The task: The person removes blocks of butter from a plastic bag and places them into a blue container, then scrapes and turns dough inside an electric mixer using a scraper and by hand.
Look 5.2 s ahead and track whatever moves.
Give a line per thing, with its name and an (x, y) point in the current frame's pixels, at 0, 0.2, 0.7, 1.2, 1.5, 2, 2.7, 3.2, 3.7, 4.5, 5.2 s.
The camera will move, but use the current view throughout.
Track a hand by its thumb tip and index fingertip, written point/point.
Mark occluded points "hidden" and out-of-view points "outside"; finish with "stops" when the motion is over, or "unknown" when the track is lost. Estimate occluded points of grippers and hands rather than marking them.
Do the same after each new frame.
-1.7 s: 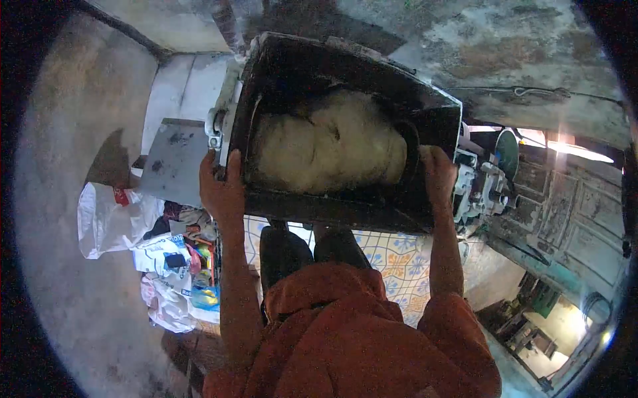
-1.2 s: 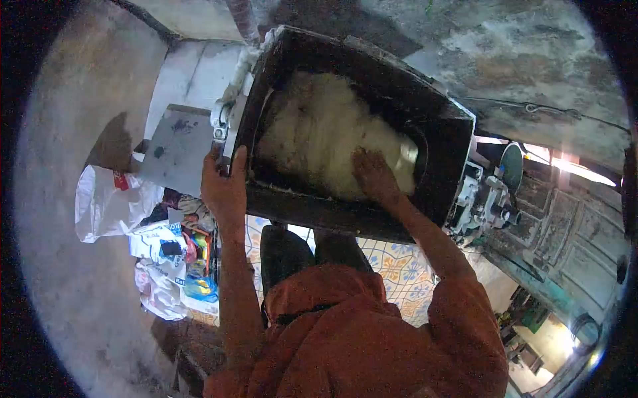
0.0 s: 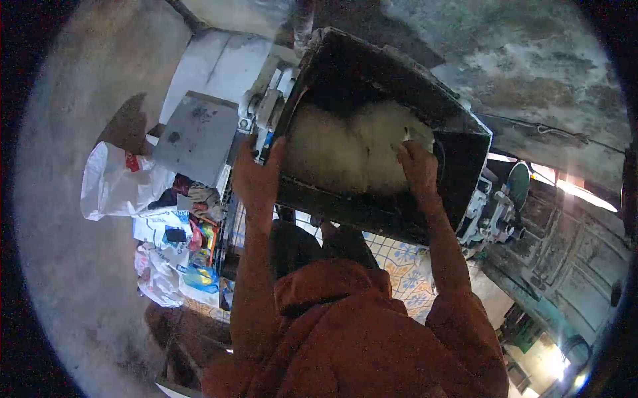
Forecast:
large lump of pale dough: (357, 147) (353, 142) (353, 145) (348, 134) (350, 138) (355, 140) stops
right hand: (398, 146)/(403, 141) (402, 141)/(405, 136) (391, 148)/(392, 133) (382, 150)/(388, 134) (390, 133)/(386, 134) (377, 143)/(380, 132) (346, 140)/(343, 133) (429, 137)/(433, 133) (407, 145)/(411, 132) (422, 154)/(422, 158) (437, 176)/(440, 170)

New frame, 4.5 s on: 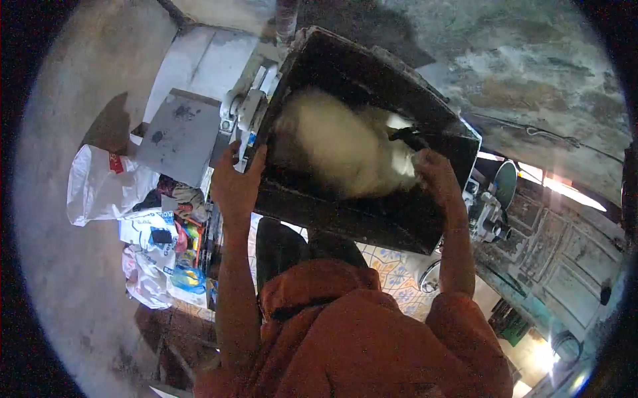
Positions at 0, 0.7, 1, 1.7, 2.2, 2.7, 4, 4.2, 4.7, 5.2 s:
large lump of pale dough: (341, 142) (341, 142) (357, 146) (352, 150) (352, 150) (352, 150) (351, 148) (346, 149) (354, 150) (345, 144)
left hand: (263, 149)/(236, 142) (265, 147)/(239, 144) (240, 144)/(233, 138) (263, 144)/(236, 140) (266, 146)/(240, 140) (262, 151)/(239, 146) stops
right hand: (409, 160)/(409, 164) (424, 181)/(427, 175) (337, 163)/(334, 162) (436, 224)/(440, 218) (435, 226)/(437, 224) (427, 222)/(434, 217) (396, 153)/(402, 152) (416, 175)/(418, 172) (390, 159)/(385, 145) (383, 191)/(376, 183)

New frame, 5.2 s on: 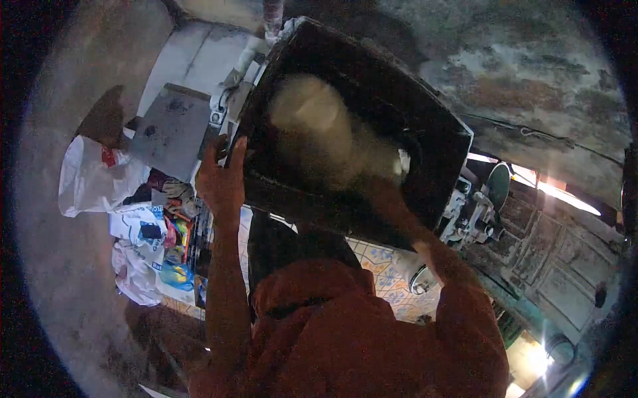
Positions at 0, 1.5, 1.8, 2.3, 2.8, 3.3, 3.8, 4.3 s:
large lump of pale dough: (332, 136) (321, 146) (333, 132) (333, 132) (330, 135) (320, 152) (346, 156) (346, 156)
right hand: (371, 186)/(364, 177) (369, 153)/(357, 131) (411, 153)/(414, 138) (396, 183)/(398, 167) (346, 183)/(334, 168) (379, 176)/(371, 152) (434, 194)/(436, 191) (413, 158)/(421, 143)

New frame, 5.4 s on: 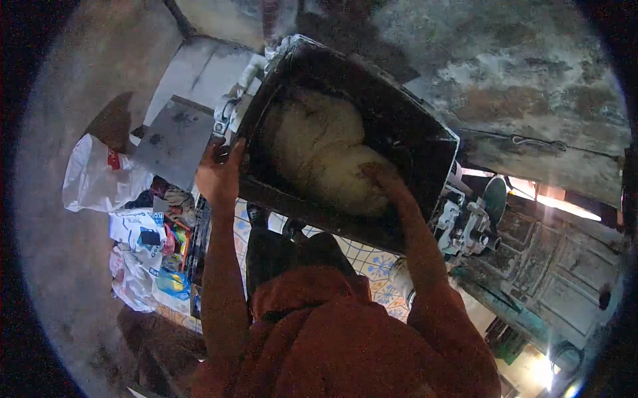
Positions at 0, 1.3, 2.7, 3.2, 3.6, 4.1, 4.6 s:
large lump of pale dough: (329, 151) (319, 159) hidden hidden hidden hidden (293, 158)
metal scraper with dark handle: (159, 206) (159, 206) (159, 206) (164, 205) (168, 206) (172, 226) (199, 223)
left hand: (242, 142)/(226, 143) (240, 142)/(223, 144) (187, 275)/(196, 276) (278, 311)/(282, 311) (229, 286)/(232, 288) (153, 266)/(154, 265) (178, 208)/(178, 193)
right hand: (367, 164)/(365, 163) (386, 164)/(390, 142) (202, 246)/(208, 236) (175, 210)/(172, 201) (173, 205)/(175, 200) (187, 230)/(187, 221) (235, 257)/(241, 240)

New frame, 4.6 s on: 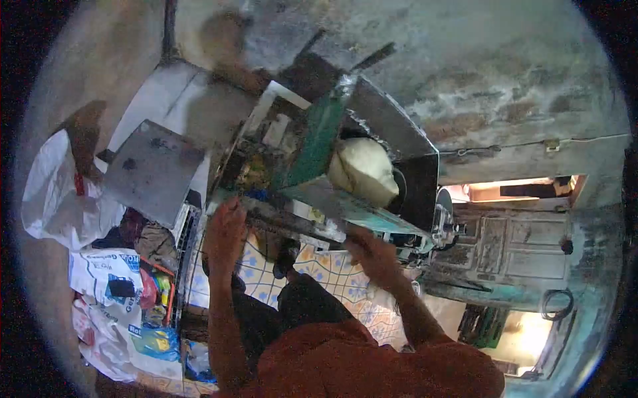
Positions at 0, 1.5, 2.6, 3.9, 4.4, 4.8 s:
metal scraper with dark handle: (331, 209) hidden (392, 148) hidden hidden (388, 158)
left hand: (243, 217)/(233, 203) (335, 144)/(314, 134) (335, 147)/(315, 135) (332, 148)/(313, 135) stops
right hand: (351, 245)/(348, 230) (376, 119)/(373, 111) (407, 154)/(406, 145) (440, 158)/(437, 151) (406, 168)/(405, 162) (393, 162)/(393, 156)

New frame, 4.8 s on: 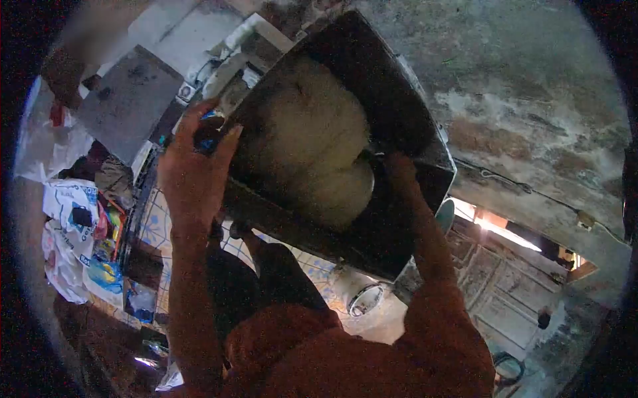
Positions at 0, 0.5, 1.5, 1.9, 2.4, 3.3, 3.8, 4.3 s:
metal scraper with dark handle: (384, 151) (443, 195) (399, 204) (443, 196) (437, 214) (372, 211) (299, 134) (288, 125)
left hand: (233, 129)/(212, 102) (236, 129)/(215, 101) (232, 130)/(221, 107) (235, 129)/(221, 104) (236, 127)/(222, 104) (237, 112)/(224, 104) (225, 111)/(219, 109) (224, 109)/(218, 109)
right hand: (391, 159)/(395, 151) (452, 211)/(454, 203) (408, 208)/(413, 203) (462, 214)/(457, 195) (446, 239)/(458, 210) (380, 236)/(386, 216) (310, 160)/(320, 144) (302, 152)/(313, 150)

